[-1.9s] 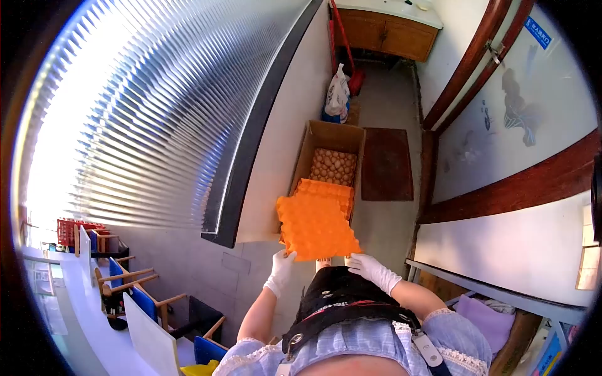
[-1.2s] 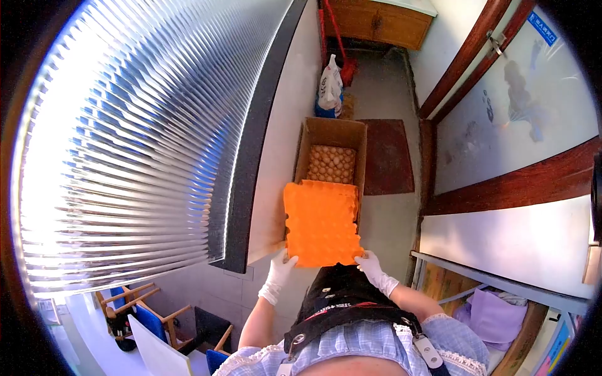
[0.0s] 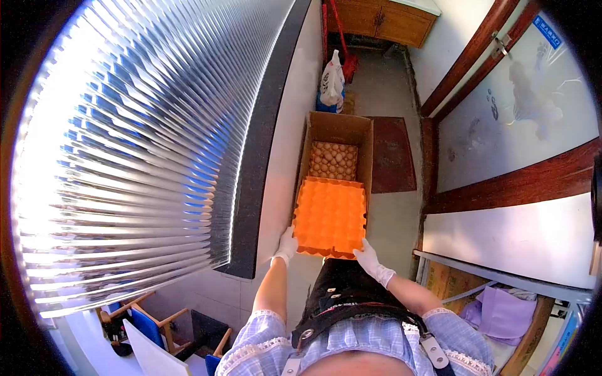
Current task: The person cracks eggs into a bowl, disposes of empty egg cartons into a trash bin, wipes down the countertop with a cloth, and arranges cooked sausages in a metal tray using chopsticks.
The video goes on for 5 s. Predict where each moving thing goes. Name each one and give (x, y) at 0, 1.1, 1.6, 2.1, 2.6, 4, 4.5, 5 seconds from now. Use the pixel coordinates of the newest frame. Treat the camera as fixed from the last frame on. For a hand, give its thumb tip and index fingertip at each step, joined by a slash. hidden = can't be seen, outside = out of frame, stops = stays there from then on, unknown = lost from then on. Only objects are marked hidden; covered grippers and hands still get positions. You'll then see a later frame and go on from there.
orange egg tray: (329, 217) (331, 219) (345, 239) (348, 226) (337, 212) (406, 197) (409, 212) (381, 221)
orange egg tray: (335, 192) (335, 192) (335, 192) (335, 192) hidden (328, 219) (331, 219) (315, 246)
left hand: (297, 239)/(295, 228) (303, 234)/(289, 232) (347, 270)/(339, 263) (328, 260)/(328, 254) (348, 252)/(337, 245) (308, 250)/(312, 252) (317, 251)/(310, 244) (311, 273)/(306, 262)
right hand: (354, 250)/(362, 238) (362, 243)/(364, 241) (381, 251)/(378, 245) (372, 195)/(369, 182) (385, 196)/(388, 191) (444, 209)/(439, 204) (450, 224)/(443, 221) (432, 222)/(423, 219)

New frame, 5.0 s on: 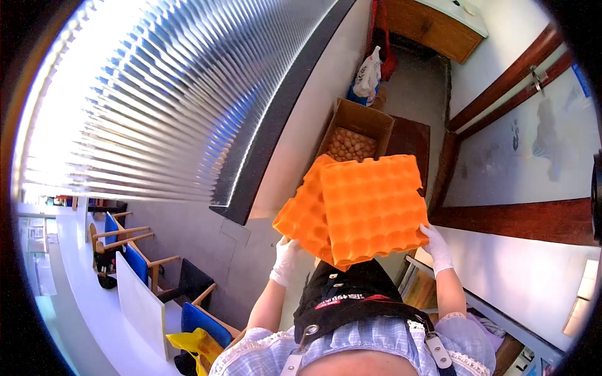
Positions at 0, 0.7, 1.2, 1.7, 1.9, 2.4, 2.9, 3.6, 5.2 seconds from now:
orange egg tray: (373, 209) (351, 218) (350, 222) (367, 240) (343, 233) (341, 192) (333, 191) stops
left hand: (298, 239)/(297, 229) (299, 231)/(303, 222) (300, 235)/(306, 224) (334, 246)/(334, 239) (316, 246)/(317, 241) (323, 216)/(325, 215) (322, 212)/(326, 217) (308, 284)/(309, 270) outside
right hand: (422, 224)/(414, 219) (405, 221)/(399, 216) (401, 217)/(395, 213) (408, 234)/(405, 237) (411, 222)/(407, 225) (411, 242)/(406, 245) (406, 238)/(404, 242) (350, 281)/(357, 273) (291, 354)/(294, 346)

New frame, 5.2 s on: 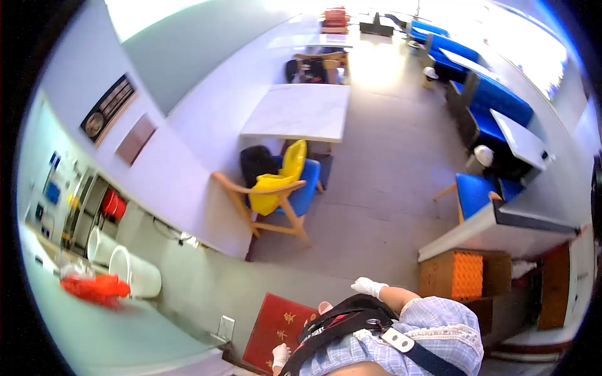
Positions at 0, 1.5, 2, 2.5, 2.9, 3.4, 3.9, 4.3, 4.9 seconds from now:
left hand: (287, 344)/(287, 347) (168, 329)/(171, 329) (138, 274)/(142, 278) (119, 252)/(122, 255) (111, 234)/(113, 239) (109, 217)/(112, 220) (105, 226)/(106, 229) (97, 208)/(98, 211) (99, 197)/(99, 199)
right hand: (350, 287)/(355, 288) (161, 269)/(166, 268) (145, 251)/(150, 250) (126, 226)/(131, 226) (113, 204)/(116, 205) (105, 191)/(108, 193) (96, 187)/(98, 189) (100, 167)/(103, 168) (126, 129)/(127, 127)

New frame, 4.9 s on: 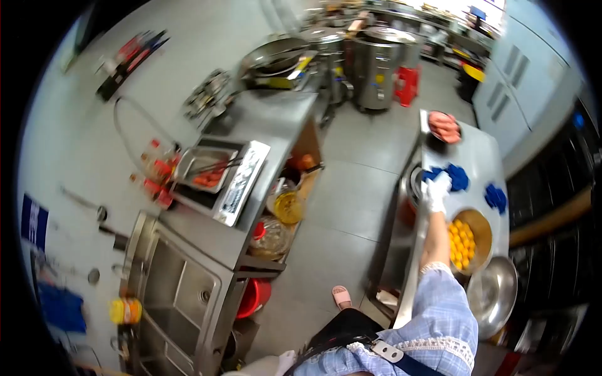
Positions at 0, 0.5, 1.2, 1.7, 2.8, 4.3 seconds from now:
blue cleaning cloth: (449, 177) (386, 203) (214, 242) (196, 226) (172, 241) (209, 240)
left hand: (295, 353)/(296, 356) (270, 302)/(271, 299) (191, 261)/(192, 256) (184, 297)/(190, 296) (191, 313)/(196, 310) (188, 254)/(190, 250)
right hand: (430, 174)/(438, 171) (366, 210)/(362, 209) (207, 245)/(210, 227) (186, 236)/(181, 215) (166, 251)/(162, 249) (235, 195)/(233, 189)

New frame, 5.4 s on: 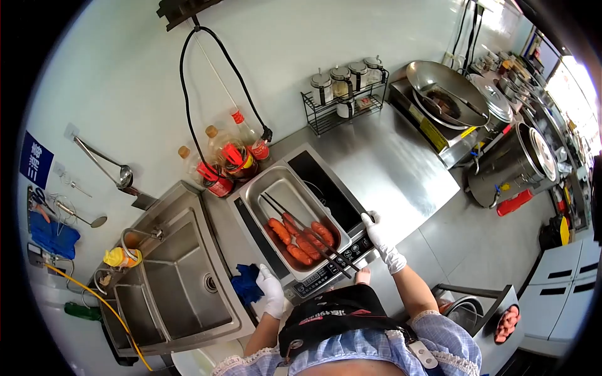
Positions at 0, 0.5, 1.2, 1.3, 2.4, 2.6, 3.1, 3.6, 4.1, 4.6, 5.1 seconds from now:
induction cooker: (303, 222) (323, 212) (345, 193) (346, 189) (348, 189) (353, 190) (353, 190) (353, 190) (353, 190) (353, 190) hidden
metal tray of cooked sausages: (293, 219) (320, 212) (346, 182) (346, 182) (354, 179) (350, 182) (352, 188) (353, 188) (355, 202) (498, 267) (536, 325)
pair of long dark chopsticks: (309, 234) (336, 225) (359, 199) (359, 199) (364, 195) (364, 197) (359, 199) (366, 200) (422, 232) (516, 297) (506, 374)
left hand: (261, 265)/(271, 268) (293, 263)/(304, 270) (310, 228)/(317, 236) (310, 227)/(317, 235) (340, 207)/(335, 209) (329, 202)/(331, 206) (351, 219)/(351, 226) (294, 172)/(294, 173) (311, 208)/(314, 193) (477, 247)/(482, 236) (536, 296)/(538, 294)
right hand: (363, 215)/(367, 215) (386, 201)/(386, 203) (408, 185)/(408, 188) (409, 184)/(409, 187) (411, 192)/(414, 174) (408, 223)/(416, 194) (404, 222)/(403, 216) (400, 214)/(398, 206) (451, 242)/(445, 237) (520, 347)/(522, 341) outside

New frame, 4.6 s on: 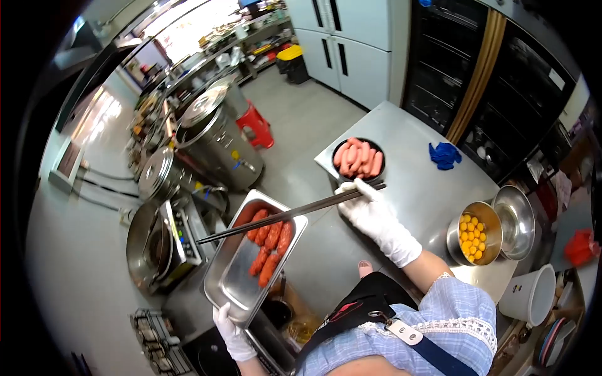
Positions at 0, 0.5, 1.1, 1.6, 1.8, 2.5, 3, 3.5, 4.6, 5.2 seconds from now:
blue cleaning cloth: (444, 155) (444, 155) (444, 155) (444, 155) (444, 155) (444, 155) (438, 184) (438, 201) (330, 302) (261, 312)
metal tray of cooked sausages: (254, 257) (349, 120) (390, 124) stops
pair of long dark chopsticks: (290, 213) (422, 138) (424, 131) (409, 135) (403, 135) stops
left hand: (228, 305)/(223, 291) (309, 138)/(310, 131) (358, 117)/(360, 113) (359, 114)/(359, 116) (342, 118)/(343, 123) (282, 159)/(284, 159) (266, 213)/(270, 213) (274, 251)/(279, 251) (310, 302)/(313, 299) (236, 319)/(237, 313)
right hand: (361, 181)/(349, 186) (476, 150)/(467, 146) (426, 130)/(428, 121) (404, 142)/(402, 129) (402, 147)/(399, 136) (439, 148)/(450, 143) (432, 184)/(441, 176) (424, 204)/(436, 194) (324, 291)/(325, 297) (259, 301)/(260, 302)

